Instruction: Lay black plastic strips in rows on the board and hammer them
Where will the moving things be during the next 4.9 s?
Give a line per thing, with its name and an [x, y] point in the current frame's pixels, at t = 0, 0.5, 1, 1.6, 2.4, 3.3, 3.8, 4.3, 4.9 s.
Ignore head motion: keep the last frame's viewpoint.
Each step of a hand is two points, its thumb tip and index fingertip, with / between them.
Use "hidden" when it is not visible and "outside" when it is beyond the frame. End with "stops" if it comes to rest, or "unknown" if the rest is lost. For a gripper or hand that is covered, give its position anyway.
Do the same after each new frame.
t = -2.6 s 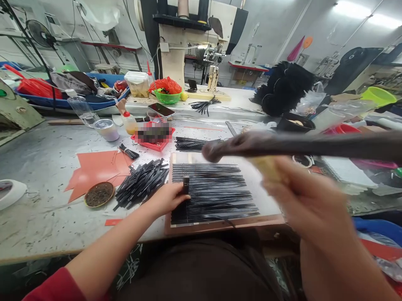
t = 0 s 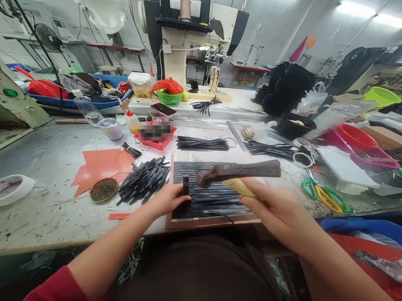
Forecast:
hammer with wooden handle: [236, 179] [235, 179] [235, 180] [237, 182] [214, 179] [241, 181] [253, 175] [318, 130] [230, 185]
flat metal pronged punch: [186, 188] [188, 195] [182, 188] [186, 191] [188, 198] [186, 190] [187, 191] [189, 195] [183, 191]
left hand: [189, 197]/[191, 195] [188, 202]/[187, 202] [186, 194]/[185, 194] [189, 199]/[190, 199] [189, 202]/[188, 202] [190, 199]/[190, 199] [190, 200]/[191, 200] [190, 202]/[190, 202] [188, 201]/[186, 201]

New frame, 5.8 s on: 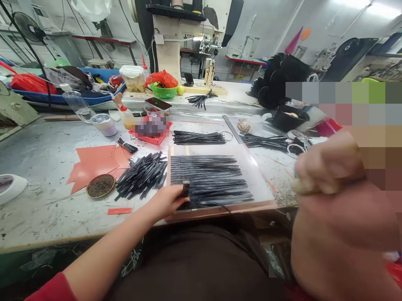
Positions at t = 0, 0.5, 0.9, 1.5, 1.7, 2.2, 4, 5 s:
hammer with wooden handle: [305, 184] [237, 169] [233, 178] [227, 167] [217, 180] [239, 181] [298, 184] [291, 188]
flat metal pronged punch: [186, 191] [179, 188] [184, 190] [187, 197] [185, 194] [181, 187] [71, 208] [49, 212]
left hand: [187, 198]/[188, 198] [184, 195]/[184, 195] [187, 198]/[189, 197] [187, 203]/[187, 203] [186, 200]/[186, 201] [186, 197]/[185, 198] [98, 205]/[90, 211] [157, 173]/[156, 162]
right hand: [257, 168]/[233, 146] [244, 191]/[233, 165] [242, 196]/[225, 176] [231, 194]/[216, 174] [232, 198]/[217, 176] [248, 201]/[233, 176] [300, 190]/[299, 184] unknown

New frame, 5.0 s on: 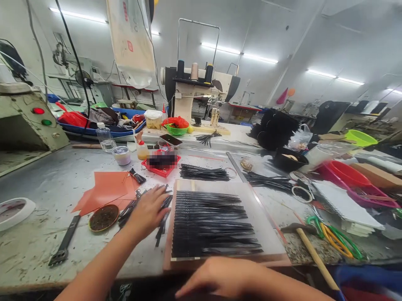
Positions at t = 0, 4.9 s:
bunch of black plastic strips: [212, 224] [185, 213]

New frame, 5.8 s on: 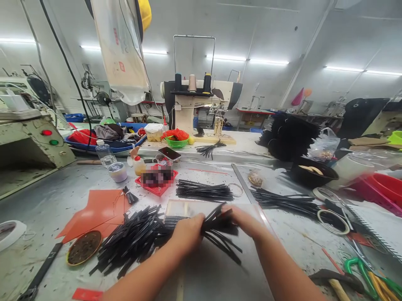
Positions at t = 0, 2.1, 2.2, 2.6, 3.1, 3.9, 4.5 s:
bunch of black plastic strips: [210, 226] hidden hidden [198, 175] [194, 187] [204, 191] [202, 190]
right hand: [217, 212]/[212, 221] [174, 232]/[171, 216] [169, 265]/[165, 247] [198, 253]/[194, 248] [209, 198]/[203, 181] [215, 195]/[212, 192] [221, 187]/[219, 186]

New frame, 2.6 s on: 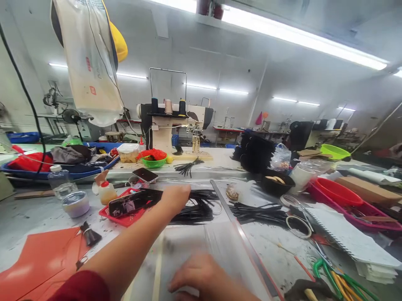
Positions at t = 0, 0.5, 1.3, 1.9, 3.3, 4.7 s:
bunch of black plastic strips: [176, 199] [174, 212] [185, 216] [183, 214] outside [254, 271]
bundle of black plastic strips: [193, 214] [193, 214] [183, 215] [180, 213] outside hidden
left hand: [188, 198]/[185, 193] [180, 196]/[179, 191] [189, 218]/[188, 213] [204, 222]/[200, 215] [234, 293]/[226, 243] [260, 267]/[259, 261]
right hand: outside/[167, 296] [190, 223]/[183, 204] [197, 219]/[194, 215] [202, 209]/[200, 208] unknown

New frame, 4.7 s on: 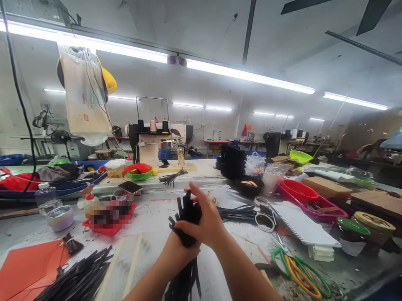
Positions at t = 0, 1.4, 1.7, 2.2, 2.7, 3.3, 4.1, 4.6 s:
bunch of black plastic strips: [187, 238] [198, 248] [192, 229] [189, 231] [192, 235] [191, 238] [195, 238] [194, 235]
bundle of black plastic strips: [187, 238] [198, 248] [192, 229] [189, 231] [192, 235] [191, 238] [195, 238] [194, 235]
right hand: [176, 225]/[187, 185] [199, 214]/[196, 202] [179, 214]/[182, 209] [174, 229]/[177, 225] [177, 230]/[183, 220] [176, 235]/[184, 214] [181, 222]/[186, 203] [181, 223]/[185, 203]

